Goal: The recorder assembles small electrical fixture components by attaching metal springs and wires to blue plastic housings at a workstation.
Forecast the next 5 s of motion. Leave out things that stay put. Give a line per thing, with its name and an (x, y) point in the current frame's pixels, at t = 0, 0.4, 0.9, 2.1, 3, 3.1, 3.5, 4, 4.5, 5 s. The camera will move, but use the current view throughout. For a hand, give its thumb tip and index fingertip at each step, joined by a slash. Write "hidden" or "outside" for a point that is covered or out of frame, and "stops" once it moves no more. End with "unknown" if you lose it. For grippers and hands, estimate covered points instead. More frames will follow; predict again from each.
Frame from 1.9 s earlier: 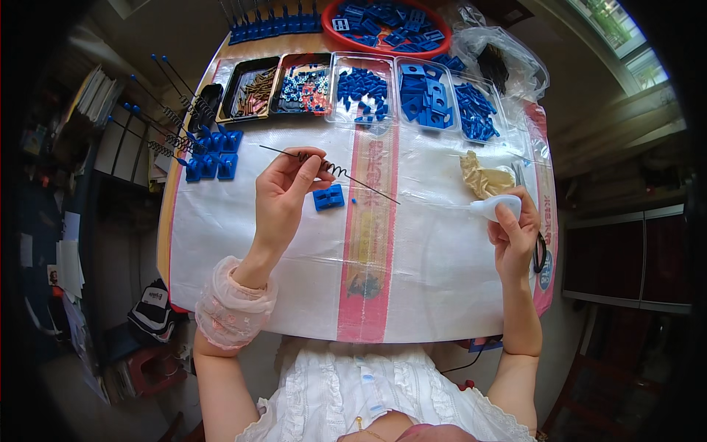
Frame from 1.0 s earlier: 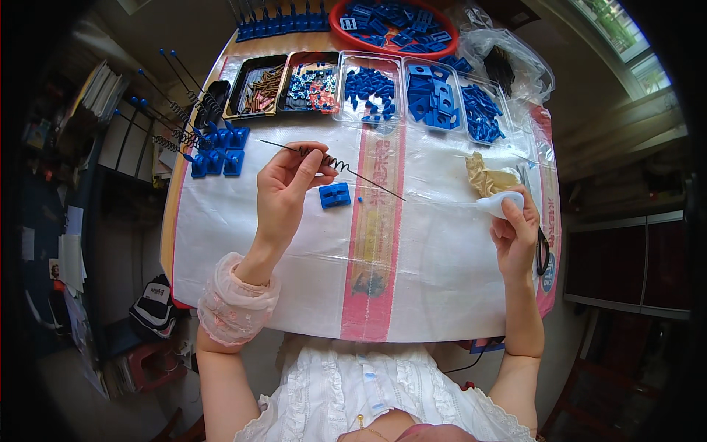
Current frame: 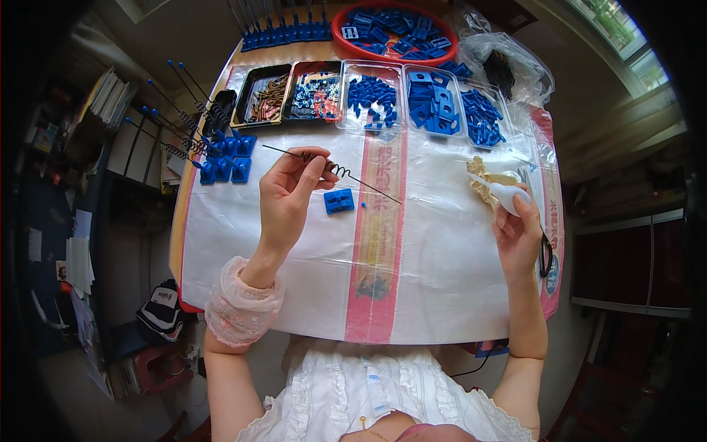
black coiled spring wire: (334, 168) (370, 152) (389, 141) (381, 154) (361, 157) (360, 156) (353, 158) (361, 159) stops
white glue bottle: (507, 196) (491, 206) (480, 202) (437, 174) stops
crumpled beige rag: (490, 183) (490, 183) (490, 183) (490, 183) (475, 185) (437, 202) (477, 226) (513, 178) (454, 210) (450, 215)
yellow-handled screwdriver: hidden (516, 222) (516, 222) (516, 222) (505, 223) (503, 223) (424, 246) (498, 218) (516, 209) (516, 209)
left hand: (318, 160)/(328, 153) (378, 158)/(381, 142) (397, 147)/(399, 134) (388, 159)/(390, 144) (369, 162)/(373, 146) (364, 159)/(372, 141) (358, 161)/(366, 142) (367, 164)/(373, 146) stops
right hand: (515, 196)/(511, 192) (488, 205)/(479, 190) (476, 200)/(469, 185) (427, 177)/(433, 160) (466, 193)/(470, 188) (444, 211)/(449, 207) (429, 227)/(432, 223) (512, 191)/(515, 189) (460, 213)/(464, 206) (397, 217)/(399, 213)

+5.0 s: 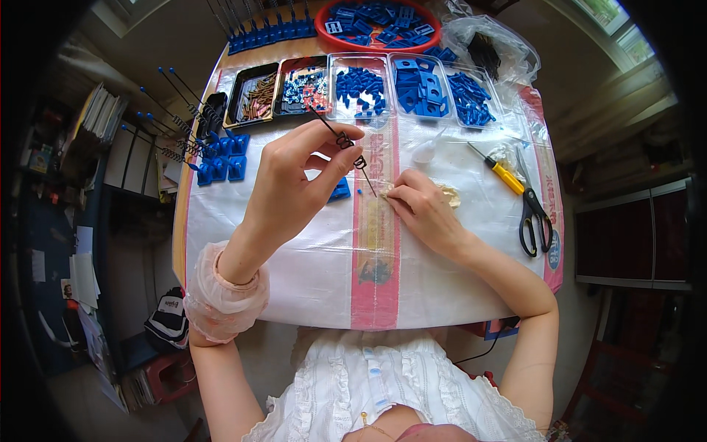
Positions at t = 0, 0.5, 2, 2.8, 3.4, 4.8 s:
black coiled spring wire: (350, 148) (351, 147) (415, 146) (444, 133) (464, 132) (450, 160)
tiny blue cap: (359, 191) (359, 191) (360, 192) (382, 199) (398, 205) (391, 203)
left hand: (358, 151)/(359, 135) (358, 151)/(361, 135) (347, 189)/(354, 183) (379, 207)/(381, 199) (393, 208)/(398, 205) (385, 201)/(397, 205)
right hand: (394, 201)/(396, 198) (404, 205)/(404, 201) (405, 179)/(406, 171) (419, 169)/(419, 166) (426, 173)/(424, 167) (415, 188)/(413, 180)

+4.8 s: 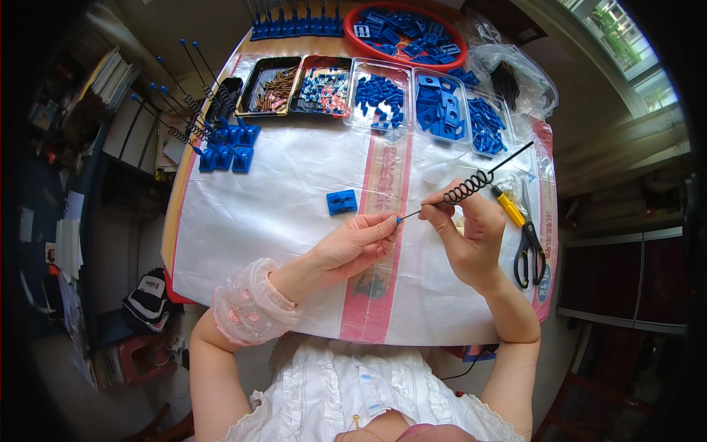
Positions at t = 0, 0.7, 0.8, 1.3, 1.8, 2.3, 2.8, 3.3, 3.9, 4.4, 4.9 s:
black coiled spring wire: (466, 188) (464, 186) (464, 186) (464, 187) (463, 187) (462, 187) (461, 188) (466, 185) (464, 187) (454, 192) (411, 192)
left hand: (392, 217)/(403, 222) (392, 218)/(403, 223) (392, 217)/(403, 223) (392, 219)/(404, 223) (391, 218)/(404, 222) (392, 219)/(404, 223) (392, 219)/(405, 223) (393, 220)/(404, 225) (393, 219)/(404, 224) (392, 221)/(404, 225) (377, 208)/(380, 180)

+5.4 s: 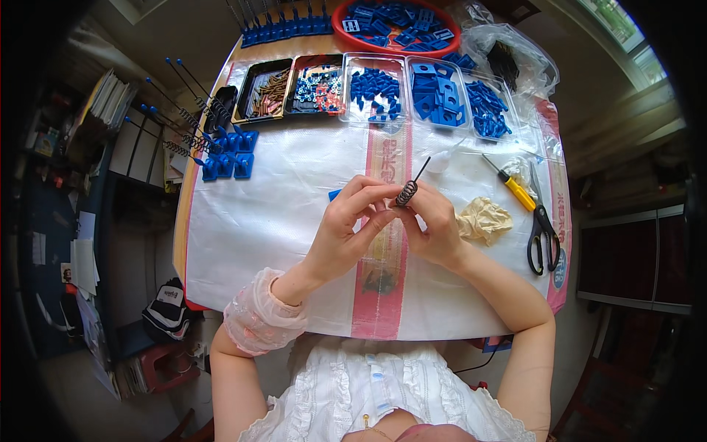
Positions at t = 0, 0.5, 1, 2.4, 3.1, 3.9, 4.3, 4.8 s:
left hand: (389, 214)/(400, 191) (360, 194)/(368, 179) (318, 170)/(329, 161) (318, 168)/(336, 167) (319, 167)/(339, 167) (319, 166)/(338, 166) (324, 163)/(341, 163) (352, 140)/(355, 134)

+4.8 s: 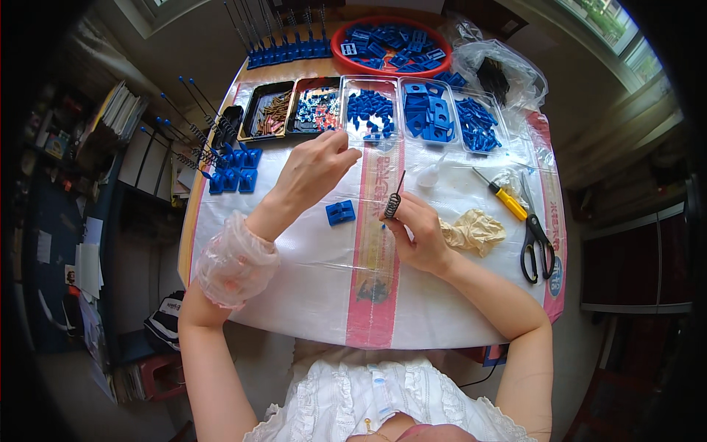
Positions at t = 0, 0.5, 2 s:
left hand: (349, 156)/(351, 150) (303, 132)/(306, 124) (389, 133)/(393, 125)

